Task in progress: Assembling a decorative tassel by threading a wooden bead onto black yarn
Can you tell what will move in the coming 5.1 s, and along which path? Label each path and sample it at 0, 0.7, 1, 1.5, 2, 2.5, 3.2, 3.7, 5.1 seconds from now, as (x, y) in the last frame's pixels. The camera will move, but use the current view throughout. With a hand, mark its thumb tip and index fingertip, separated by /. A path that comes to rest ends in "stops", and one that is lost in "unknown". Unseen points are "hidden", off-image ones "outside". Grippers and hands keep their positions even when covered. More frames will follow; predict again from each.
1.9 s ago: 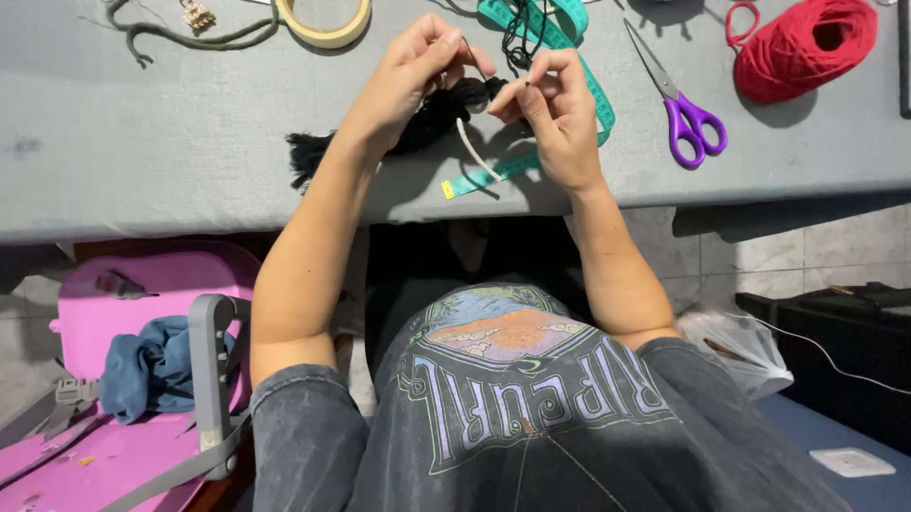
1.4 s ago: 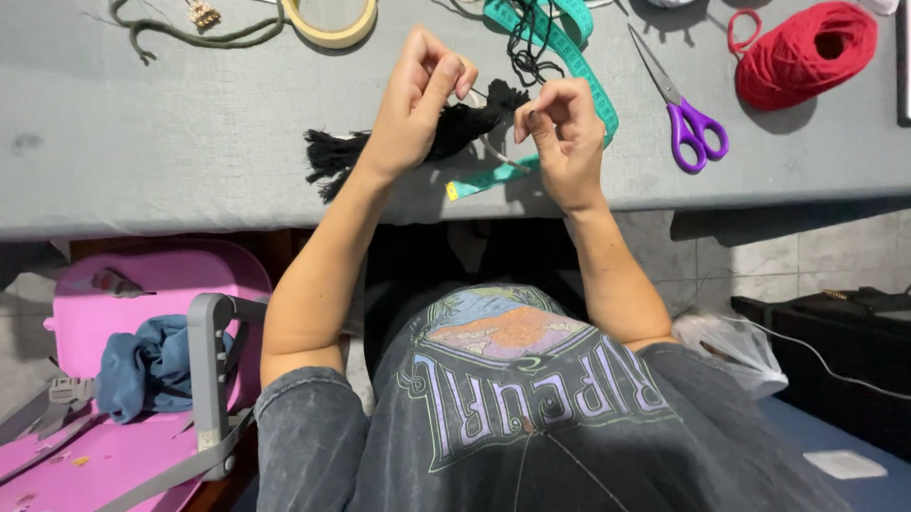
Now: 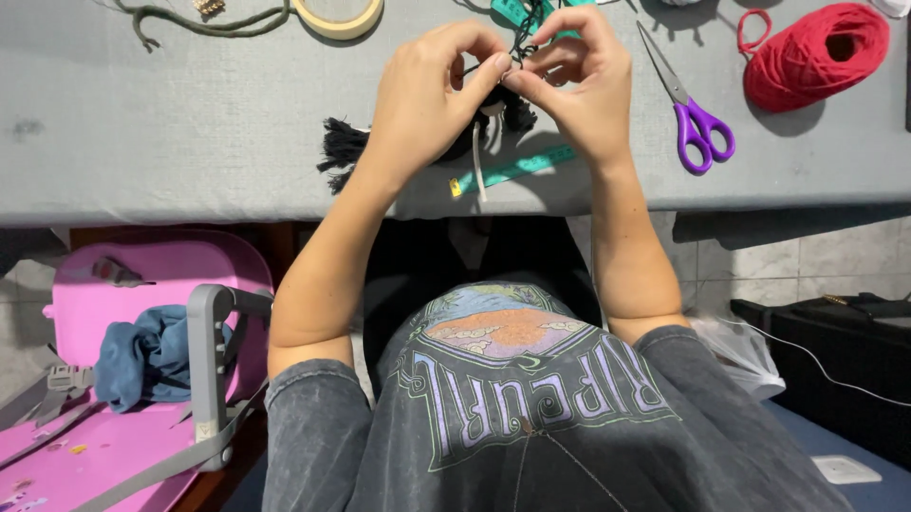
black yarn tassel doll with wooden bead: (458, 131) (466, 102) (455, 129) (455, 133) (448, 133) (441, 130) (451, 134) (452, 130) (484, 131)
left hand: (505, 58)/(498, 70) (503, 54)/(499, 59) (506, 57)/(507, 66) (505, 57)/(503, 72) (480, 106)/(479, 121) (486, 138)/(485, 147) (458, 47)/(463, 57) (456, 42)/(457, 57) (497, 112)/(501, 90)
right hand: (500, 73)/(541, 44) (504, 67)/(511, 69) (513, 54)/(511, 57) (525, 62)/(519, 60) (537, 35)/(528, 40) (524, 31)/(523, 38) (523, 29)/(522, 37) (480, 127)/(483, 69) (495, 93)/(503, 51)

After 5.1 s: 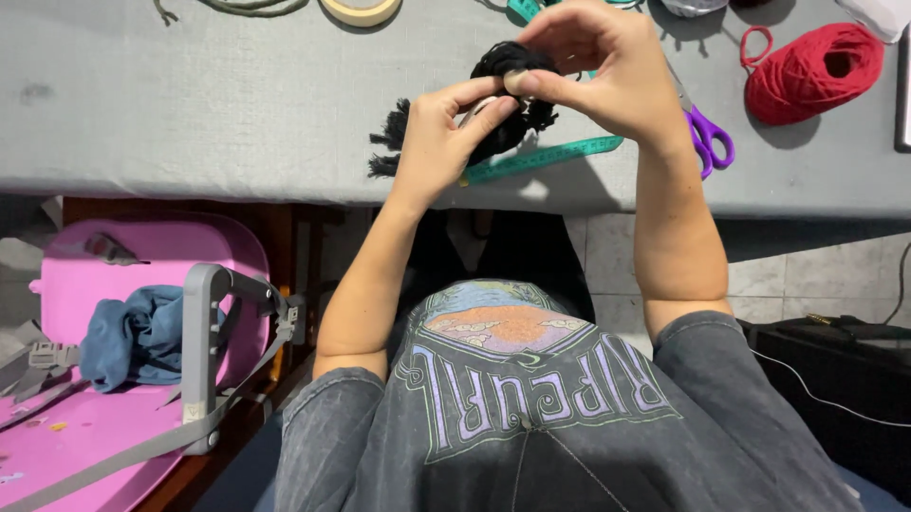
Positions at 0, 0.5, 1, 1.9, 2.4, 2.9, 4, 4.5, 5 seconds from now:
black yarn tassel doll with wooden bead: (498, 121) (513, 108) (527, 110) (514, 82) (527, 87) (522, 62) (513, 112) stops
left hand: (512, 104)/(516, 84) (511, 110)/(516, 104) (511, 148)/(528, 83) (458, 96)/(478, 69) (525, 115)/(516, 75) (533, 60)/(524, 41) (526, 95)/(531, 84) (533, 105)/(536, 96) (527, 105)/(529, 99)
right hand: (512, 84)/(523, 43) (537, 55)/(543, 16) (549, 58)/(544, 18) (562, 41)/outside (576, 40)/outside (562, 9)/(577, 19) (535, 80)/(541, 54) (557, 81)/(560, 71) (555, 85)/(558, 72)

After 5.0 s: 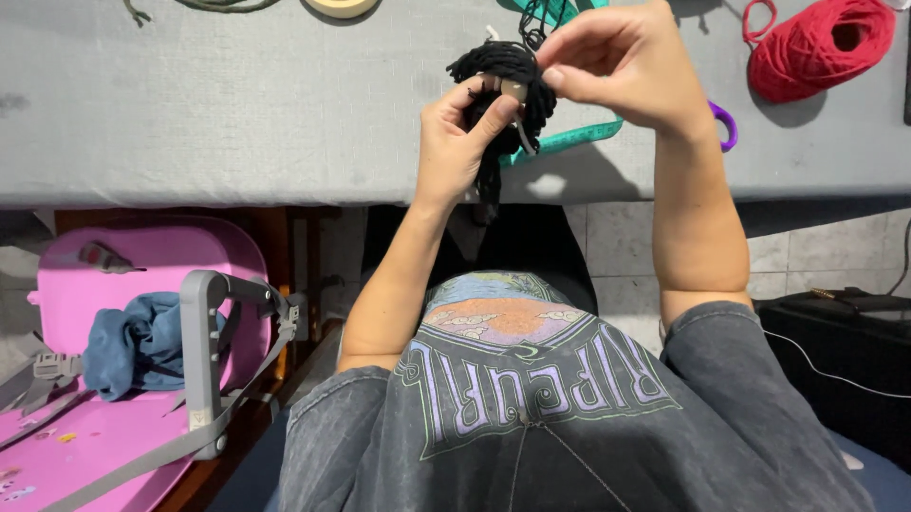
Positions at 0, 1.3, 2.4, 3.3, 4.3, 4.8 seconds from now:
black yarn tassel doll with wooden bead: (504, 111) (486, 112) (487, 127) (394, 108) (434, 116) (440, 116)
teal measuring tape: (604, 128) (604, 128) (604, 128) (604, 128) (609, 64) (685, 28)
left hand: (513, 100)/(516, 92) (479, 84)/(480, 69) (495, 118)/(484, 104) (403, 94)/(377, 105) (436, 126)/(428, 108) (438, 119)/(437, 112)
right hand: (541, 77)/(544, 62) (508, 68)/(521, 53) (500, 90)/(523, 77) (438, 141)/outside (525, 167)/(535, 141) unknown

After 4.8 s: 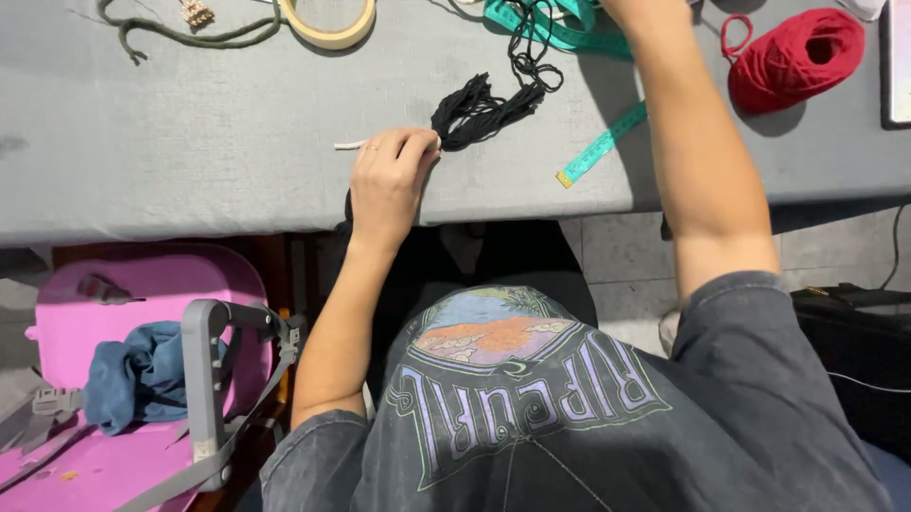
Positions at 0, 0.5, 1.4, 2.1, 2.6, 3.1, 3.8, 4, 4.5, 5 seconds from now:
black tail comb: hidden hidden (578, 150) (642, 122) (633, 144) (608, 152) (602, 131) (547, 165) (499, 119) (496, 112)
loose strand of black yarn: (531, 51) (531, 51) (531, 51) (531, 51) (551, 55) hidden hidden hidden hidden hidden
left hand: (435, 146)/(434, 140) (439, 149)/(435, 147) (457, 145)/(456, 137) (465, 148)/(460, 132) (533, 37)/(537, 31) (459, 58)/(469, 18) (446, 145)/(459, 142) (451, 146)/(457, 141) (449, 152)/(453, 141) (452, 154)/(453, 143)

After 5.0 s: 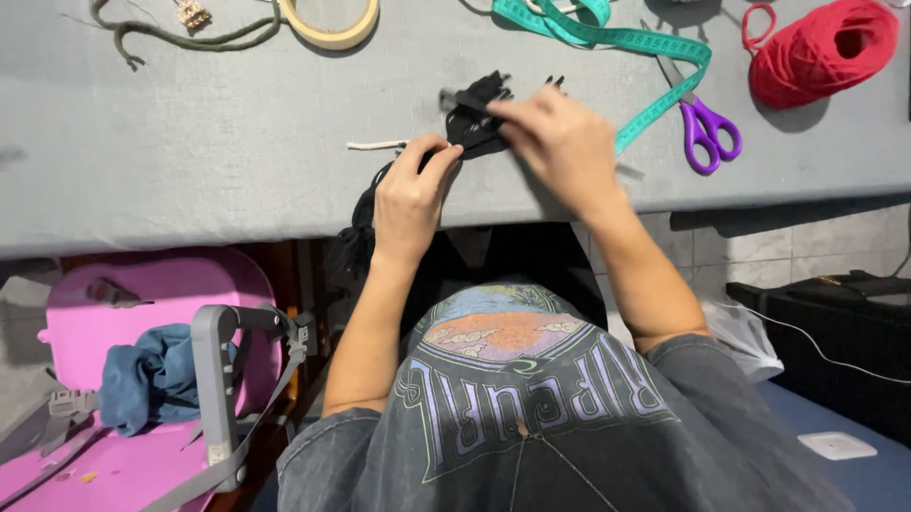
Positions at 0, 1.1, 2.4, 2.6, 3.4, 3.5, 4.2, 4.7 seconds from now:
black yarn tassel doll with wooden bead: (447, 148) (440, 143) (431, 129) stops
black tail comb: (498, 114) (640, 92) stops
left hand: (453, 158)/(454, 147) (443, 150)/(437, 141) (455, 118)/(447, 115) (459, 104)/(450, 117) (460, 110)/(448, 127) (459, 110)/(448, 128) (459, 110)/(467, 100) (463, 113)/(471, 105)
right hand: (509, 119)/(499, 100) (467, 127)/(448, 122) (466, 89)/(473, 94) (461, 82)/(481, 95) (448, 65)/(469, 76) (446, 61)/(468, 73) (448, 51)/(466, 72) (446, 39)/(469, 67)

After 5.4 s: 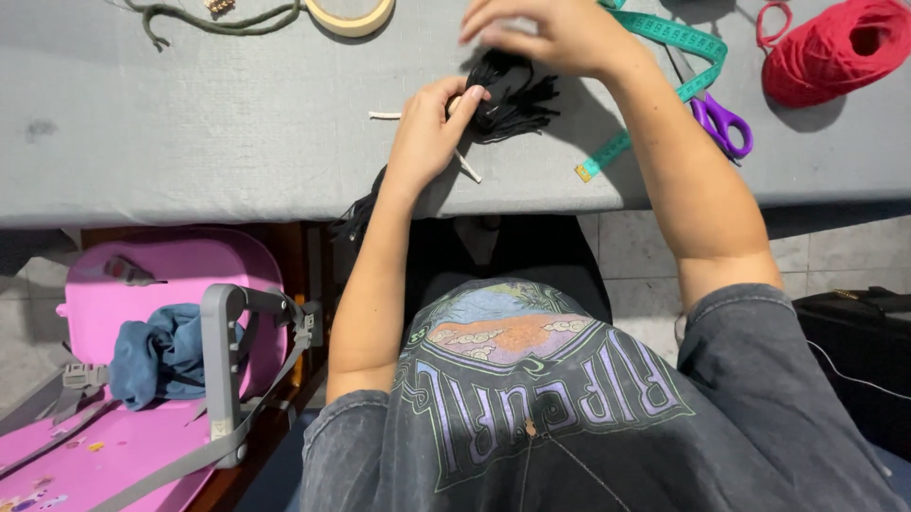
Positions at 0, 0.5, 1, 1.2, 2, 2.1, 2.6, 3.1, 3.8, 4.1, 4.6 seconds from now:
black yarn tassel doll with wooden bead: (455, 111) (453, 110) (455, 112) (455, 112) (448, 110) (448, 112) (453, 117) (448, 116) (438, 119) (446, 121) (451, 123)
left hand: (478, 89)/(489, 104) (476, 89)/(475, 110) (472, 94)/(479, 110) (473, 94)/(485, 107) (471, 87)/(470, 98) (472, 90)/(477, 108) (477, 98)/(483, 116) (461, 99)/(472, 84) (442, 127)/(435, 113) (443, 129)/(442, 115) (448, 127)/(447, 116)
right hand: (481, 40)/(468, 46) (478, 77)/(478, 75) (465, 55)/(474, 52) (471, 58)/(471, 54) (473, 74)/(477, 68) (478, 61)/(479, 63) (484, 52)/(482, 55) (460, 134)/(474, 79) (457, 152)/(408, 80) (476, 101)/(458, 79) (463, 140)/(447, 76)

